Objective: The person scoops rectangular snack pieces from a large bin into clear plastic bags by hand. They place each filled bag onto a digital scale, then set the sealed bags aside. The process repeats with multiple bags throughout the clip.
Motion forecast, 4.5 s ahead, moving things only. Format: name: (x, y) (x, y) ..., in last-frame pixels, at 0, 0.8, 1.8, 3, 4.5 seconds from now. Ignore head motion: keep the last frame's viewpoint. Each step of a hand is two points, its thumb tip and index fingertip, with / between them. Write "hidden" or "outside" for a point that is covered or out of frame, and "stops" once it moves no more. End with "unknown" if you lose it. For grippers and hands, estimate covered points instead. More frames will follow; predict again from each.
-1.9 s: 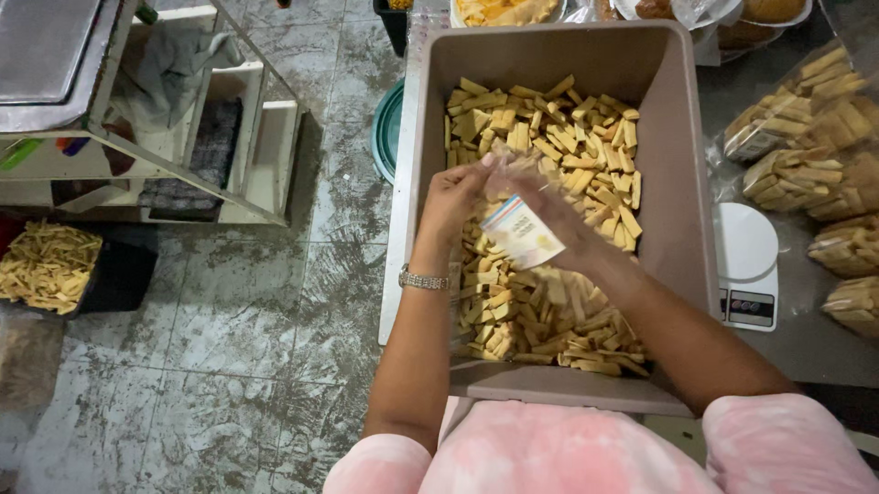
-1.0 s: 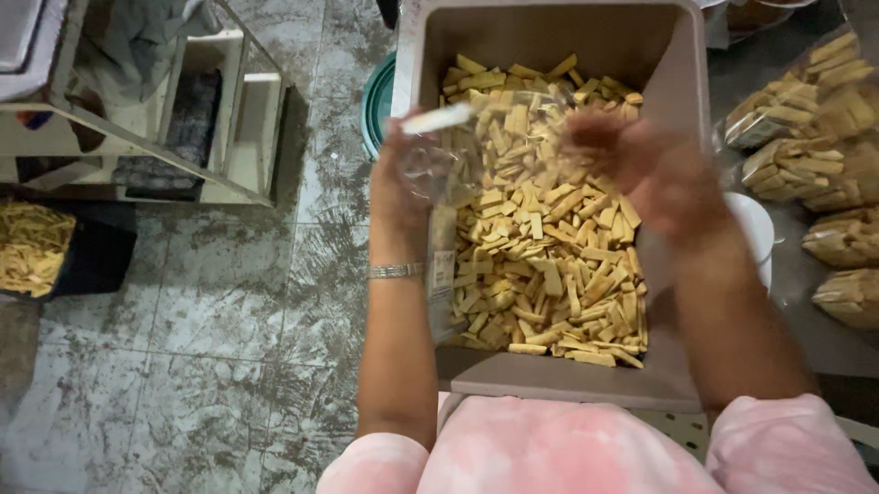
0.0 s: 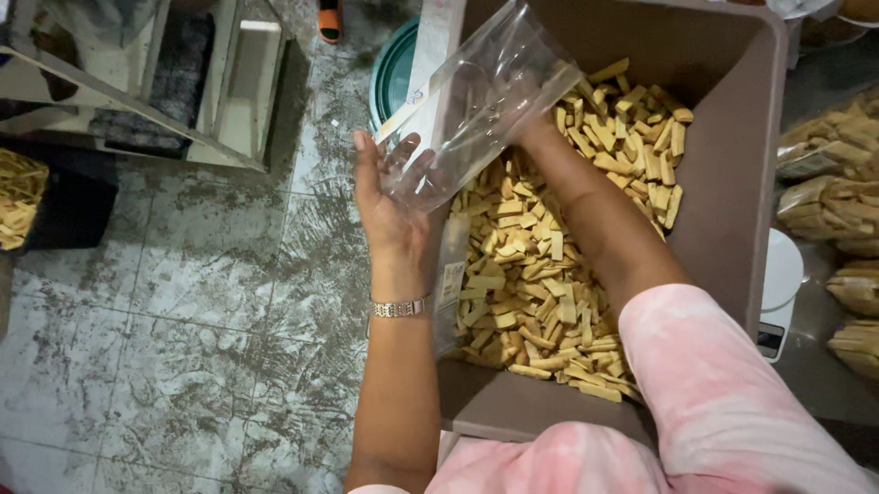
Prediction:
clear plastic bag with label: (474, 110) (495, 124) (477, 113) (398, 197) (548, 174)
left hand: (356, 146)/(388, 135) (378, 141)/(415, 129) (364, 145)/(404, 132) (348, 220)/(398, 204) (463, 180)/(436, 130)
right hand: (489, 110)/(497, 80) (591, 211)/(574, 164) (521, 117)/(540, 95) (713, 259)/(702, 253) (643, 219)/(641, 185)

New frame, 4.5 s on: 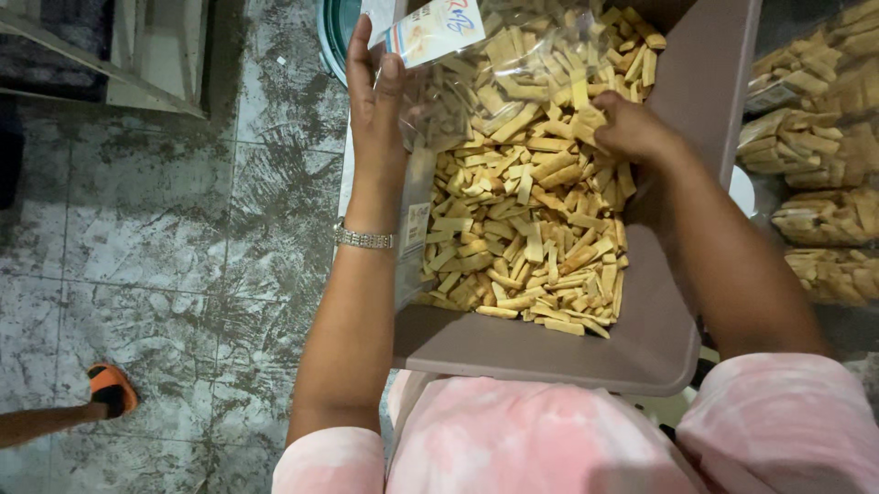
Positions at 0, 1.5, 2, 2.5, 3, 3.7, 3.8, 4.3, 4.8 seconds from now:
clear plastic bag with label: (488, 69) (493, 81) (496, 81) (513, 82) (550, 115) (582, 168) (570, 146) (506, 75) (507, 69)
handful of yellow snack sticks: hidden hidden (523, 177) (709, 69) (650, 114) (515, 162) (511, 151) (437, 104) (447, 102)
left hand: (392, 73)/(365, 24) (396, 71)/(364, 22) (405, 71)/(376, 22) (419, 73)/(413, 31) (452, 86)/(463, 48) (492, 104)/(523, 79) (475, 92)/(510, 70) (376, 63)/(400, 26) (395, 63)/(410, 26)
right hand: (599, 137)/(598, 103) (551, 156)/(559, 109) (513, 205)/(510, 186) (693, 85)/(702, 31) (653, 135)/(649, 101) (556, 178)/(541, 146) (580, 164)/(557, 143) (603, 135)/(617, 133) (589, 130)/(571, 110)

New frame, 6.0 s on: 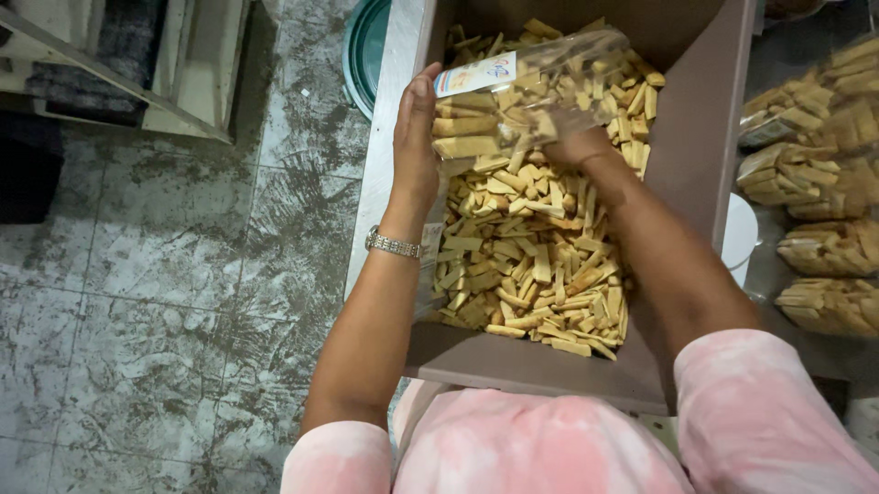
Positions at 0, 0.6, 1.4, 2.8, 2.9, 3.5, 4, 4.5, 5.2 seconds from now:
clear plastic bag with label: (522, 99) (536, 97) (567, 146) (574, 165) (563, 158) (579, 167) (582, 175) (575, 172) (531, 109)
handful of yellow snack sticks: (466, 129) (473, 126) (507, 168) (513, 164) (509, 157) (518, 171) (513, 180) (509, 179) (467, 136)
handful of yellow snack sticks: (566, 126) (705, 65) (619, 148) (543, 170) (536, 156) (542, 171) (535, 176) (531, 166) (488, 118)
left hand: (420, 88)/(435, 66) (430, 86)/(448, 67) (482, 122)/(496, 72) (486, 113)/(519, 89) (476, 105)/(514, 85) (497, 117)/(522, 81) (491, 110)/(532, 95) (483, 101)/(527, 94) (419, 84)/(465, 67)
right hand: (546, 150)/(551, 103) (678, 90)/(678, 54) (594, 162)/(578, 138) (573, 179)/(556, 141) (581, 178)/(570, 146) (564, 173)/(563, 148) (579, 187)/(582, 172) (574, 208)/(562, 180) (662, 87)/(646, 87)

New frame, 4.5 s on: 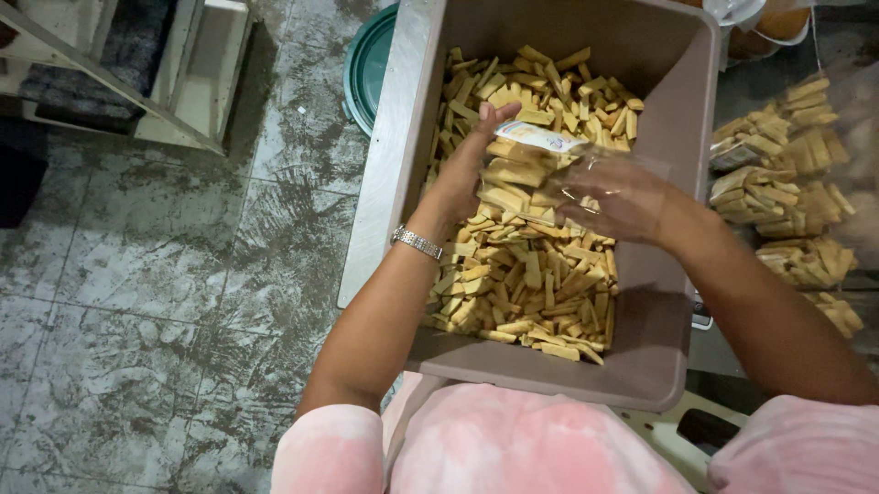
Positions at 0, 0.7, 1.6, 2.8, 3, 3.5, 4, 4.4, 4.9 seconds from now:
clear plastic bag with label: (566, 176) (527, 117) (491, 81) (470, 71) (475, 72) (483, 76) (506, 97) (528, 113) (536, 133)
handful of yellow snack sticks: (505, 181) (467, 140) (438, 123) (418, 122) (420, 123) (428, 124) (449, 134) (474, 137) (484, 153)
handful of yellow snack sticks: (526, 170) (487, 124) (454, 107) (431, 100) (433, 101) (443, 106) (466, 117) (491, 124) (503, 143)
handful of yellow snack sticks: hidden hidden hidden hidden hidden (497, 104) (638, 36) (714, 66) (623, 140)
left hand: (484, 106)/(523, 106) (427, 88)/(467, 78) (383, 86)/(402, 68) (351, 92)/(387, 71) (351, 92)/(389, 70) (364, 89)/(397, 70) (398, 86)/(424, 70) (429, 93)/(450, 78) (445, 98)/(471, 88)
right hand: (564, 212)/(553, 186) (645, 99)/(631, 99) (517, 112)/(524, 88) (482, 92)/(491, 68) (479, 102)/(486, 72) (487, 120)/(494, 88) (619, 47)/(618, 23) (673, 77)/(714, 32) (613, 155)/(629, 114)

